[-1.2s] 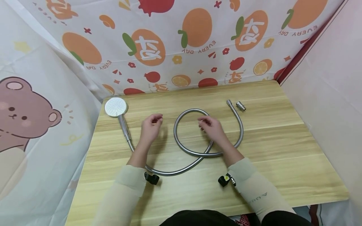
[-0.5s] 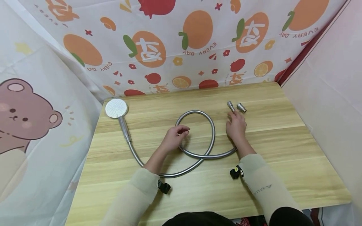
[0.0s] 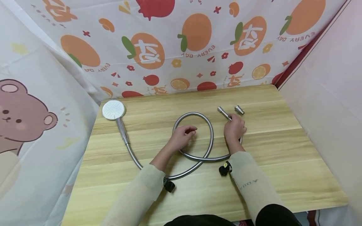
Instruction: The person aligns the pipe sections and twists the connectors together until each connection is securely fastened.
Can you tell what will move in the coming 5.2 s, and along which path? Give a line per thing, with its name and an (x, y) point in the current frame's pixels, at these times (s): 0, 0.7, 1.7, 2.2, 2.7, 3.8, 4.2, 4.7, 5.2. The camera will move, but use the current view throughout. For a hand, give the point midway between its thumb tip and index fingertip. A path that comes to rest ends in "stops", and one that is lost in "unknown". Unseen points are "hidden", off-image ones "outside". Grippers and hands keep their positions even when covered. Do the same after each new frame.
small chrome pipe connector: (239, 110) (239, 110) (241, 111) (242, 112) (239, 116) (203, 125) (197, 132) (191, 134) (187, 135)
left hand: (187, 131) (207, 118) (230, 111) (233, 111) (230, 116) (198, 125) (189, 131) (182, 134) (178, 135)
right hand: (220, 117) (239, 116) (240, 119) (240, 118) (240, 118) (238, 118) (230, 118) (227, 110) (212, 106)

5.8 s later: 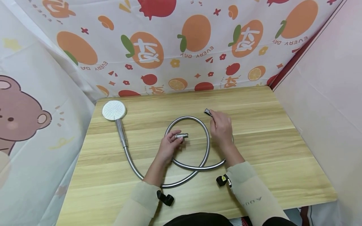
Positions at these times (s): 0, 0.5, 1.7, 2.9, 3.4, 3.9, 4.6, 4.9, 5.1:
metal shower hose with shower head: (199, 169) (199, 169) (198, 167) (198, 168) (195, 173) (194, 173) (192, 181) stops
right hand: (202, 114) (184, 131) (183, 134) (183, 136) (184, 138) (185, 137) (184, 133) stops

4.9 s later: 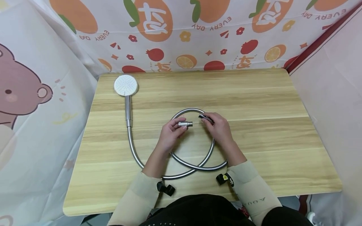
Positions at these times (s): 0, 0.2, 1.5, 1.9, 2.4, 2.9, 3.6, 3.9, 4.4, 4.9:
right hand: (193, 117) (192, 119) (186, 126) (186, 125) (186, 128) (184, 125) (185, 126) stops

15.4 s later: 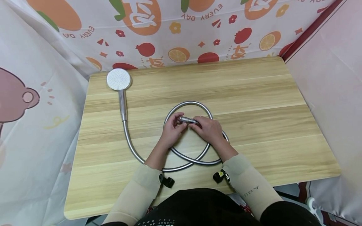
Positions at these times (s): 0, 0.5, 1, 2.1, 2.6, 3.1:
metal shower hose with shower head: (195, 161) (195, 161) (195, 161) (197, 158) (198, 154) (198, 154)
small chrome pipe connector: (184, 119) (184, 120) (186, 121) (219, 95) (223, 93) (222, 93)
right hand: (182, 124) (182, 124) (182, 123) (214, 104) (218, 102) (218, 103)

